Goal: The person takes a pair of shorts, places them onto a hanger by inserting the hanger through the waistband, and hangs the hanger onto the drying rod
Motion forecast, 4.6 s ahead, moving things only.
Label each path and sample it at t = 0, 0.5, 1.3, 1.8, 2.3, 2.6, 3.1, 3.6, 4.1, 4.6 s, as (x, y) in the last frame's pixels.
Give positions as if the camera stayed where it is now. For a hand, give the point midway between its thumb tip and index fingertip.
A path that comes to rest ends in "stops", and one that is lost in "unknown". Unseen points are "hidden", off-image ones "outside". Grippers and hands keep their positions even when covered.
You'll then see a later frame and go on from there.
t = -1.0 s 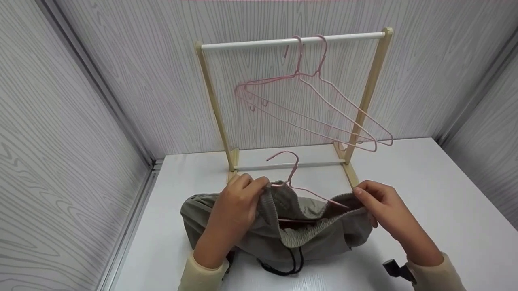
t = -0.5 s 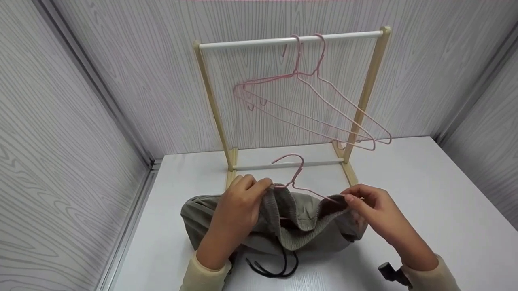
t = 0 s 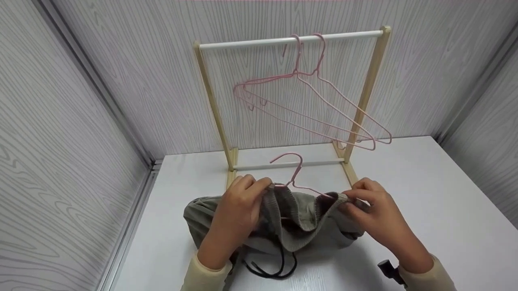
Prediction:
gray-green drawstring shorts: (282, 244) (290, 245) (308, 248) (315, 246) (316, 242) (314, 237) (310, 229) (307, 226) (305, 232) (310, 227)
pink wire hanger: (291, 187) (296, 185) (317, 183) (335, 173) (340, 167) (331, 159) (311, 147) (304, 143) (296, 150) (298, 140)
left hand: (267, 182) (272, 184) (272, 184) (258, 180) (248, 177) (239, 172) (223, 166) (220, 167) (220, 172) (220, 165)
right hand: (336, 198) (333, 195) (344, 191) (361, 182) (368, 180) (373, 176) (382, 170) (393, 167) (376, 176) (387, 166)

